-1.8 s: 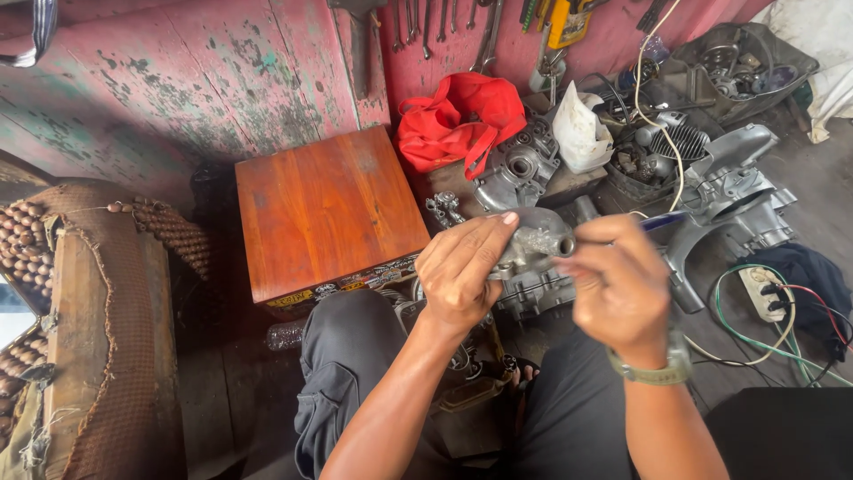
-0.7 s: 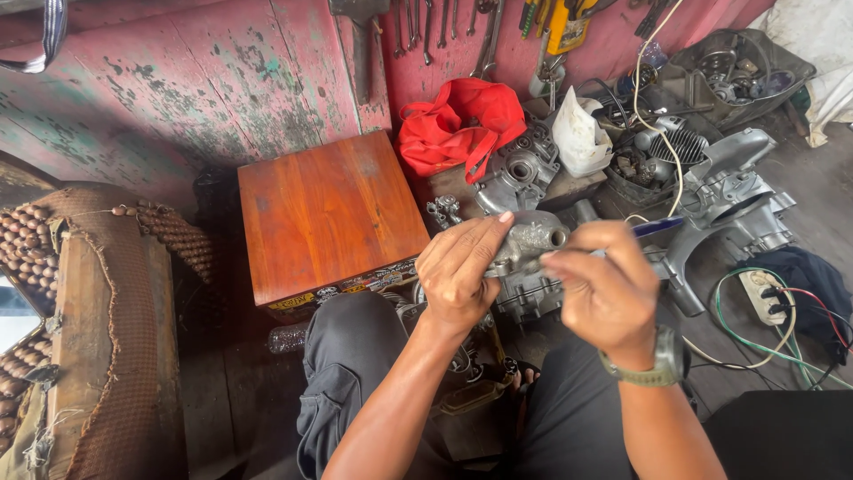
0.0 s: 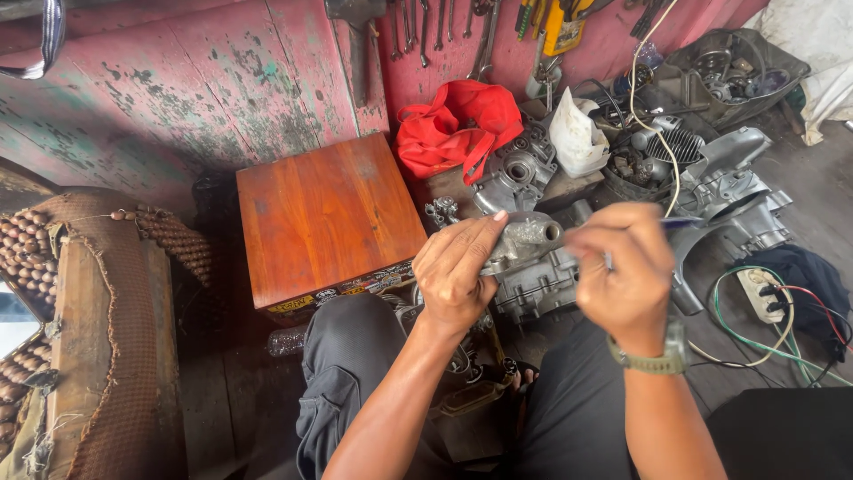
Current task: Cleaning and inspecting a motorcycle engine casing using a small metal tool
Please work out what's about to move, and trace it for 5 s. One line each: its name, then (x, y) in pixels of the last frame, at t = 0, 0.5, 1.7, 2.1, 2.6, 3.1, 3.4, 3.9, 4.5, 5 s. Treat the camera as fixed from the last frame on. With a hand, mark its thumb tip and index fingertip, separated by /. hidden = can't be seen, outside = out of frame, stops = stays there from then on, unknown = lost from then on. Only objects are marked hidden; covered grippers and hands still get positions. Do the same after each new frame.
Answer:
round grey metal engine cover: (521, 240) (520, 240) (526, 244) (523, 264) (474, 266) (466, 269) (471, 269) (473, 272) (464, 266) (456, 264)
small wire brush with blue handle: (670, 224) (579, 238) (599, 226) (600, 230) (528, 236) (534, 246) (528, 235) (525, 243) (522, 252) (518, 272)
left hand: (475, 247)/(507, 216) (474, 245)/(507, 215) (482, 276)/(510, 219) (480, 251)/(500, 226) (486, 232)/(516, 208) (487, 232)/(534, 210) (483, 235)/(530, 212) (487, 238)/(531, 214) (484, 234)/(523, 211) (474, 220)/(519, 206)
right hand: (577, 224)/(572, 243) (588, 232)/(591, 231) (610, 233)/(615, 221) (618, 238)/(606, 232) (549, 246)/(525, 240) (548, 251)/(549, 246) (544, 239)/(544, 244) (539, 247)/(547, 262) (533, 262)/(540, 275) (528, 277)/(538, 288)

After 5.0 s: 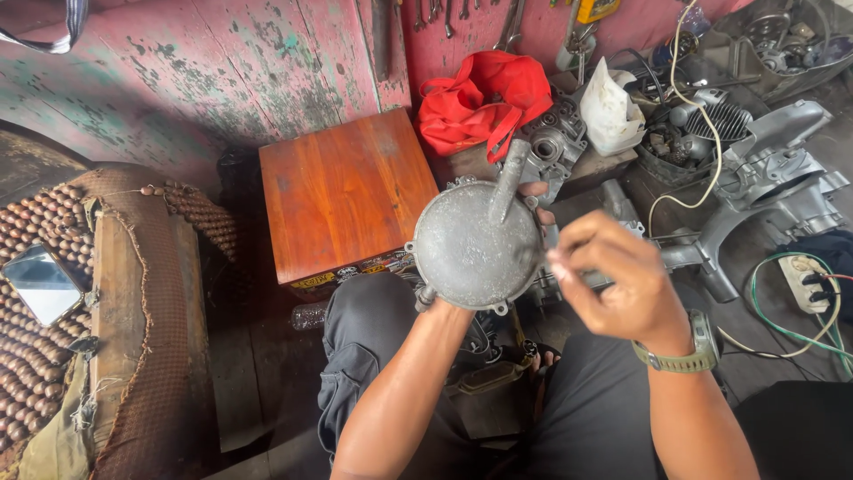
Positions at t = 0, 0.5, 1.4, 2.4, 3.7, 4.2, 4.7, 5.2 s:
round grey metal engine cover: (477, 245) (463, 237) (444, 237) (451, 232) (483, 205) (500, 213) stops
small wire brush with blue handle: (542, 256) (534, 258) (511, 265) (478, 285) (506, 262) (507, 252) (503, 254) (512, 267)
left hand: (497, 200)/(545, 186) (480, 199)/(519, 176) (477, 205)/(487, 191) (467, 206)/(481, 197) (437, 190)/(501, 184) (472, 181)/(516, 202) (481, 181)/(509, 216) (482, 173)/(513, 208)
right hand: (552, 261)/(563, 273) (552, 264)/(554, 266) (529, 266)/(540, 272) (499, 284)/(501, 294) (522, 260)/(517, 258) (533, 246)/(516, 242) (520, 251)/(523, 266) (530, 261)/(530, 275)

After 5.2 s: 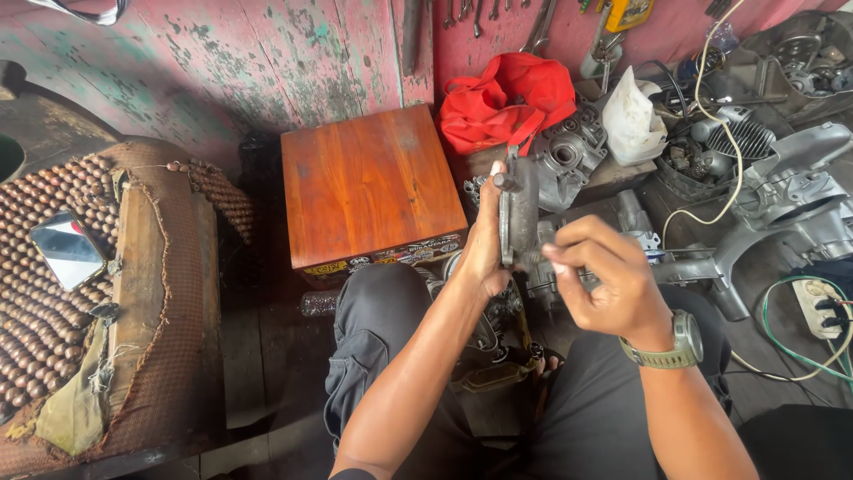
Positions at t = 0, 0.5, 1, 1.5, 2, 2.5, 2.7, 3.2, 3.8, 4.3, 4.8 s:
round grey metal engine cover: (520, 209) (525, 210) (537, 213) (547, 203) (535, 209) (541, 212) (545, 211) (534, 205) (531, 206) (519, 210) (507, 205)
small wire brush with blue handle: (534, 257) (536, 245) (544, 244) (545, 254) (548, 249) (555, 258) (549, 263) (547, 261) (606, 227) (638, 202) (625, 213)
left hand: (511, 165)/(535, 205) (514, 175)/(532, 210) (515, 175)/(523, 190) (560, 212)/(526, 163) (535, 193)/(512, 179) (543, 187)/(528, 176) (551, 184)/(531, 166) (526, 190)/(523, 179) (438, 200)/(563, 163) (435, 200)/(559, 163) (420, 181)/(534, 147)
right hand: (554, 253)/(552, 267) (547, 249)/(551, 266) (569, 245)/(561, 258) (568, 251)/(562, 256) (568, 251)/(567, 265) (579, 257)/(578, 272) (571, 259)/(574, 275) (572, 269)/(572, 286) (630, 232)/(622, 231) (660, 218)/(661, 212) (652, 227)/(648, 221)

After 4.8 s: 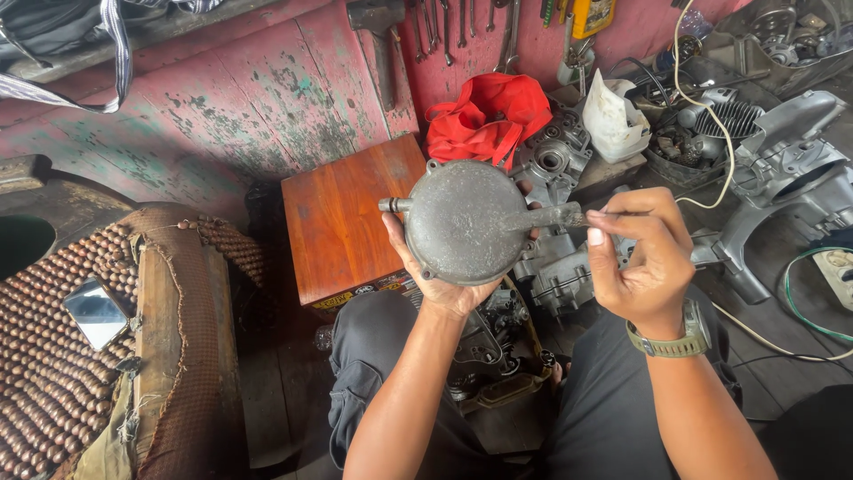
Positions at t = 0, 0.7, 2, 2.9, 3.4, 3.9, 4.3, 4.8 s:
round grey metal engine cover: (467, 223) (455, 218) (448, 223) (444, 223) (456, 225) stops
small wire brush with blue handle: (574, 216) (526, 241) (520, 230) (546, 214) (532, 225) (534, 225) (543, 216) (549, 218)
left hand: (384, 212)/(482, 167) (382, 209)/(463, 167) (386, 228)/(431, 190) (375, 227)/(424, 178) (383, 229)/(435, 176) (385, 233)/(439, 172) (381, 232)/(438, 167) (379, 230)/(441, 159)
right hand: (601, 225)/(597, 220) (543, 242)/(541, 249) (535, 232)/(536, 246) (560, 219)/(568, 230) (544, 230)/(546, 242) (550, 225)/(553, 239) (556, 215)/(560, 235) (565, 218)/(567, 237)

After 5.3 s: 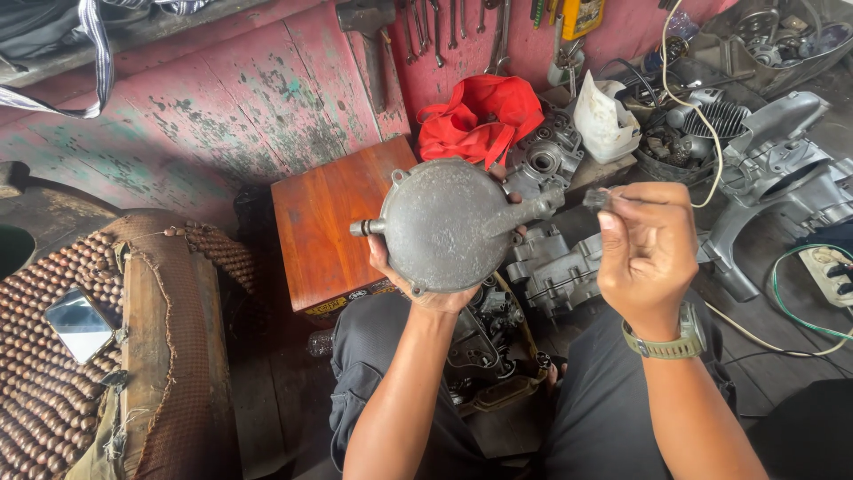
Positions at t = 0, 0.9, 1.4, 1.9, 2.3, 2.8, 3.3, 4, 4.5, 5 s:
round grey metal engine cover: (446, 225) (459, 253) (464, 263) (477, 267) (486, 267) (500, 274) (508, 270) (506, 261) (507, 252) (509, 252)
small wire brush with blue handle: (600, 199) (558, 237) (544, 257) (556, 237) (557, 235) (559, 241) (548, 231) (549, 224) (535, 229) (522, 241)
left hand: (370, 238)/(445, 161) (397, 233)/(475, 175) (426, 201)/(490, 174) (397, 248)/(468, 214) (408, 266)/(498, 216) (430, 295)/(535, 223) (456, 298)/(544, 218) (461, 290)/(532, 202) (483, 278)/(523, 183) (492, 284)/(522, 189)
right hand: (609, 205)/(614, 204) (574, 239)/(573, 236) (561, 257)/(553, 260) (576, 239)/(572, 245) (574, 243)/(573, 251) (577, 239)/(575, 248) (569, 240)/(565, 255) (569, 229)/(559, 236) (556, 236)/(552, 239) (541, 239)/(540, 256)

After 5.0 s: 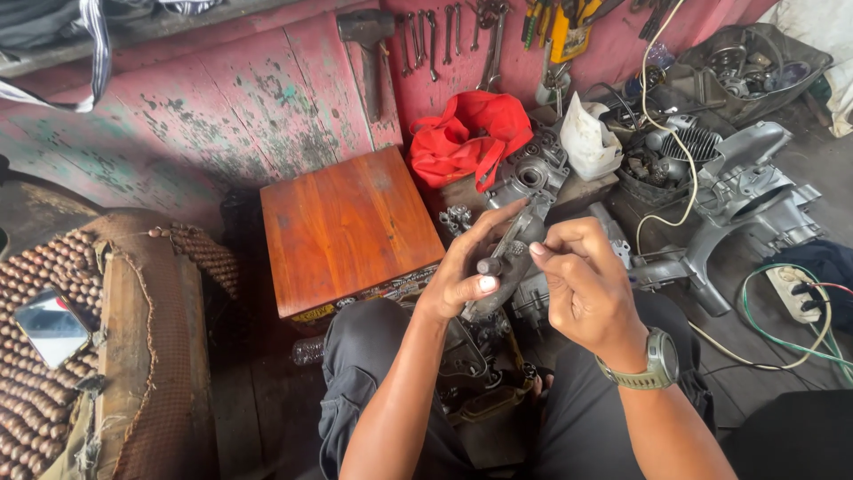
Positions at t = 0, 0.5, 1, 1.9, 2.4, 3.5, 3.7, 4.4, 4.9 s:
round grey metal engine cover: (509, 260) (512, 258) (517, 265) (514, 271) (500, 251) (514, 237) (519, 236) (525, 232) (529, 241)
small wire brush with blue handle: (524, 249) (520, 257) (564, 241) (564, 232) (572, 231) (572, 227) (572, 224) (560, 224) (558, 227)
left hand: (494, 291)/(522, 201) (491, 293)/(524, 203) (480, 305)/(539, 210) (471, 308)/(538, 215) (433, 252)/(489, 209) (502, 255)/(503, 237) (505, 254)/(505, 236) (529, 256)/(525, 236) (533, 268)/(535, 215)
right hand: (542, 248)/(540, 264) (537, 257)/(538, 274) (582, 247)/(580, 252) (587, 233)/(585, 248) (593, 237)/(584, 239) (580, 230)/(586, 236) (588, 228)/(585, 229) (579, 232)/(571, 222) (572, 235)/(567, 245)

